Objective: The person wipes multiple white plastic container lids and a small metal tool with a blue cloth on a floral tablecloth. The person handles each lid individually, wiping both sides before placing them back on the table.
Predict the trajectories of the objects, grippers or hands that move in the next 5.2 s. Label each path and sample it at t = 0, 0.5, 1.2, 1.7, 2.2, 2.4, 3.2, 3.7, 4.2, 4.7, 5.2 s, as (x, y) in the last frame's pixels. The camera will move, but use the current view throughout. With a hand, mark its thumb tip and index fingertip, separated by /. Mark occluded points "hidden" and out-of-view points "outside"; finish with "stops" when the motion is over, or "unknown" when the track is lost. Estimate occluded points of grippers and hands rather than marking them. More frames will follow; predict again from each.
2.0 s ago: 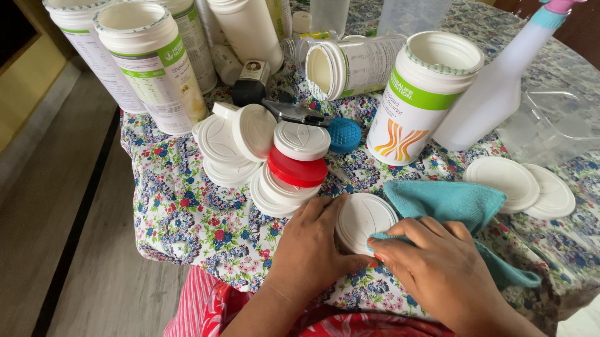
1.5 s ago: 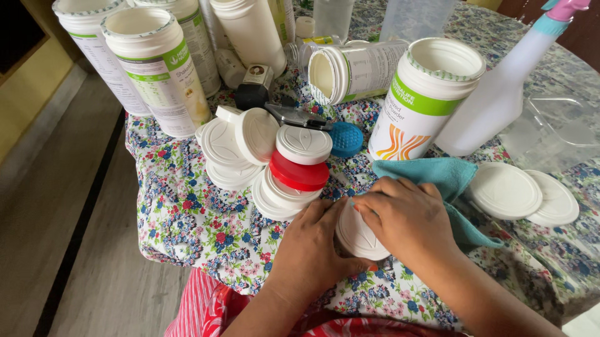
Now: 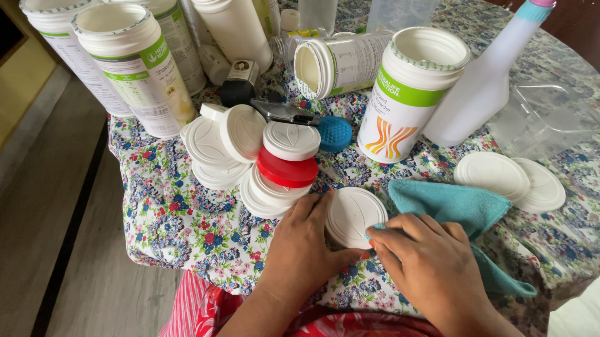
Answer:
white round plastic lid: (356, 218) (354, 218) (343, 233) (357, 218) (353, 215) (353, 222) (357, 224) (339, 206) (344, 213) (334, 209) (340, 219)
blue cloth: (455, 213) (458, 200) (419, 183) (467, 207) (440, 212) (434, 196) (438, 203) (394, 203) (390, 236) (405, 205) (381, 255)
left hand: (364, 258)/(326, 190) (367, 259)/(326, 190) (363, 260)/(326, 191) (369, 260)/(328, 190) (365, 259)/(329, 191) (370, 262)/(329, 191) (362, 269)/(331, 193) (339, 244)/(316, 175) (341, 247)/(326, 209) (332, 249)/(324, 202) (343, 247)/(329, 210)
right hand: (378, 248)/(375, 235) (379, 220)/(379, 212) (340, 216)/(337, 208) (382, 226)/(380, 217) (357, 237)/(356, 226) (354, 207)/(360, 193) (393, 250)/(378, 217) (369, 208)/(375, 176) (374, 214)/(368, 182) (344, 233)/(347, 193) (367, 220)/(361, 192)

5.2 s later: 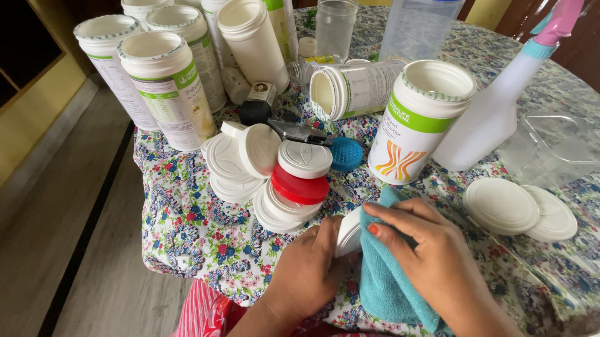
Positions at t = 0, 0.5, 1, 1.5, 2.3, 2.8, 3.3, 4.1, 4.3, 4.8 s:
white round plastic lid: (351, 231) (352, 231) (353, 231) (352, 230) (369, 236) (351, 241) (349, 239) (350, 228) (352, 223) (356, 243)
blue cloth: (390, 267) (394, 269) (395, 274) (419, 250) (420, 284) (418, 254) (406, 265) (396, 265) (402, 260) (397, 276)
left hand: (354, 258)/(341, 222) (351, 260)/(339, 222) (353, 259)/(342, 223) (356, 259)/(340, 221) (369, 270)/(351, 247) (354, 267)/(355, 242) (354, 266)/(354, 241) (348, 260)/(345, 233) (346, 258)/(344, 231) (371, 294)/(357, 228)
right hand: (377, 233)/(372, 207) (379, 232)/(374, 207) (381, 231)/(374, 207) (375, 233)/(376, 203) (400, 226)/(390, 205) (376, 243)/(373, 220) (377, 244)/(367, 222) (363, 245)/(352, 222) (355, 247)/(342, 227) (386, 217)/(373, 203)

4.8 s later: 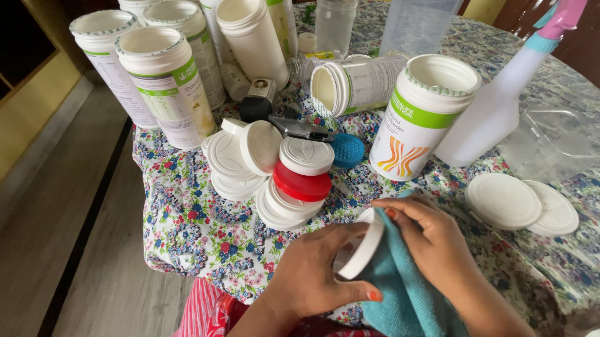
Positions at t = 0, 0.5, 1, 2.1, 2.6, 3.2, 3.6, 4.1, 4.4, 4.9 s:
white round plastic lid: (362, 243) (335, 234) (348, 210) (353, 214) (357, 238) (356, 248) (355, 223) (358, 226) (358, 225) (373, 232)
blue cloth: (403, 276) (386, 265) (383, 262) (403, 249) (397, 276) (403, 283) (407, 266) (396, 276) (400, 277) (442, 251)
left hand: (378, 296)/(363, 228) (333, 234)/(337, 216) (347, 248)/(335, 225) (345, 252)/(338, 224) (362, 282)/(355, 234) (366, 301)/(359, 231) (348, 252)/(350, 237) (344, 252)/(347, 244) (350, 249)/(353, 241) (377, 275)/(344, 250)
right hand: (392, 216)/(379, 203) (359, 251)/(363, 211) (367, 238)/(357, 206) (362, 236)/(359, 207) (385, 216)/(377, 197) (384, 221)/(374, 203) (368, 241)/(360, 220) (393, 214)/(383, 198) (395, 211)/(384, 199) (483, 197)/(467, 190)

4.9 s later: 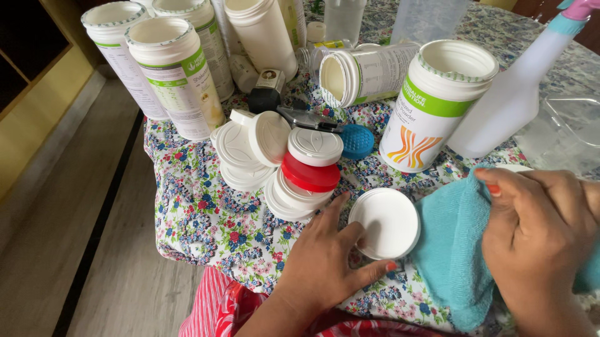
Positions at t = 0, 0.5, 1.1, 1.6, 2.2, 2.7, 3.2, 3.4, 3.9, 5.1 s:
white round plastic lid: (384, 224) (365, 242) (379, 240) (373, 243) (379, 240) (379, 239) (383, 234) (383, 234) (371, 244) (378, 225)
blue cloth: (457, 243) (419, 259) (466, 252) (462, 231) (438, 229) (445, 232) (538, 302) (519, 286) (467, 243) (463, 292)
left hand: (389, 267)/(354, 242) (382, 281)/(348, 209) (394, 278)/(361, 204) (394, 275)/(355, 199) (393, 272)/(350, 200) (395, 275)/(349, 200) (394, 273)/(353, 200) (393, 272)/(352, 201) (387, 276)/(354, 204) (388, 269)/(355, 206)
right hand: (502, 188)/(486, 181) (380, 255)/(383, 200) (391, 234)/(381, 206) (370, 219)/(369, 205) (452, 228)/(464, 214) (485, 245)/(495, 221) (502, 231)/(501, 214) (500, 222)/(505, 204) (383, 234)/(367, 204) (407, 251)/(386, 254)

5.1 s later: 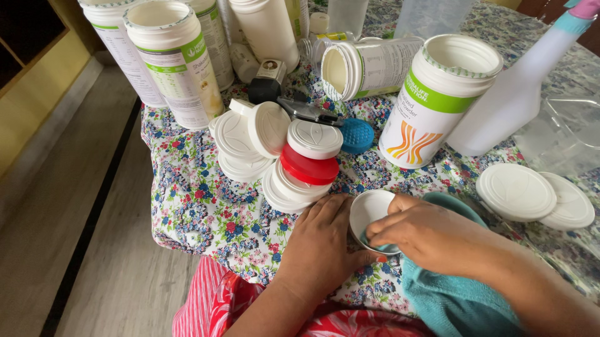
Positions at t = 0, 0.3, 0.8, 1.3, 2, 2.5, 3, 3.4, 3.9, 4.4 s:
white round plastic lid: (373, 217) (383, 221) (372, 213) (368, 225) (361, 233) (370, 228) (368, 216) (373, 226) (375, 211) (371, 200)
blue cloth: (455, 286) (475, 275) (470, 253) (461, 264) (466, 255) (459, 288) (432, 283) (422, 274) (430, 244) (444, 257)
left hand: (381, 261)/(350, 198) (381, 259)/(351, 198) (385, 264)/(343, 194) (388, 274)/(345, 192) (384, 268)/(345, 194) (386, 274)/(345, 194) (370, 273)/(349, 200) (382, 266)/(354, 203) (347, 204)/(359, 209) (340, 201)/(355, 199)
right hand: (401, 244)/(380, 246) (424, 227)/(405, 224) (384, 230)/(357, 213) (390, 254)/(371, 233) (375, 224)/(367, 215) (383, 242)/(389, 241) (355, 236)/(350, 228) (392, 194)/(392, 187) (439, 186)/(445, 177) (376, 238)/(350, 210)

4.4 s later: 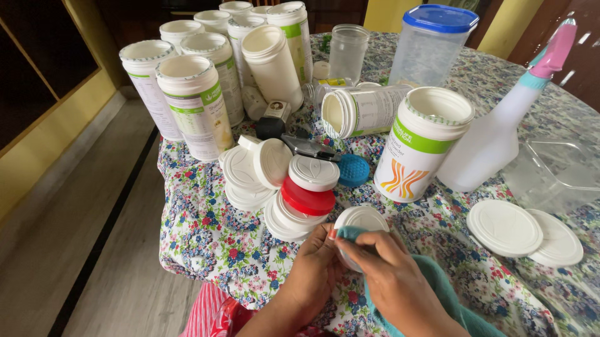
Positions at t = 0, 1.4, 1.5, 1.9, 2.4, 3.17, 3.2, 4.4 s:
white round plastic lid: (362, 230) (379, 246) (375, 240) (384, 235) (526, 202) (505, 207) stops
blue cloth: (427, 286) (412, 278) (413, 282) (435, 277) (526, 254) (534, 250) (531, 249) (376, 239)
left hand: (333, 231)/(348, 230) (360, 253)/(366, 254) (352, 245)/(363, 245) (347, 239)/(356, 224) (345, 244)/(346, 222) (344, 243)/(346, 221) (344, 242)/(346, 221) (297, 158)/(305, 132)
right hand: (366, 266)/(342, 239) (411, 206)/(404, 201) (405, 214)/(400, 201) (420, 231)/(405, 217) (556, 205)/(545, 203) (567, 198)/outside (567, 197)/outside (363, 250)/(363, 221)

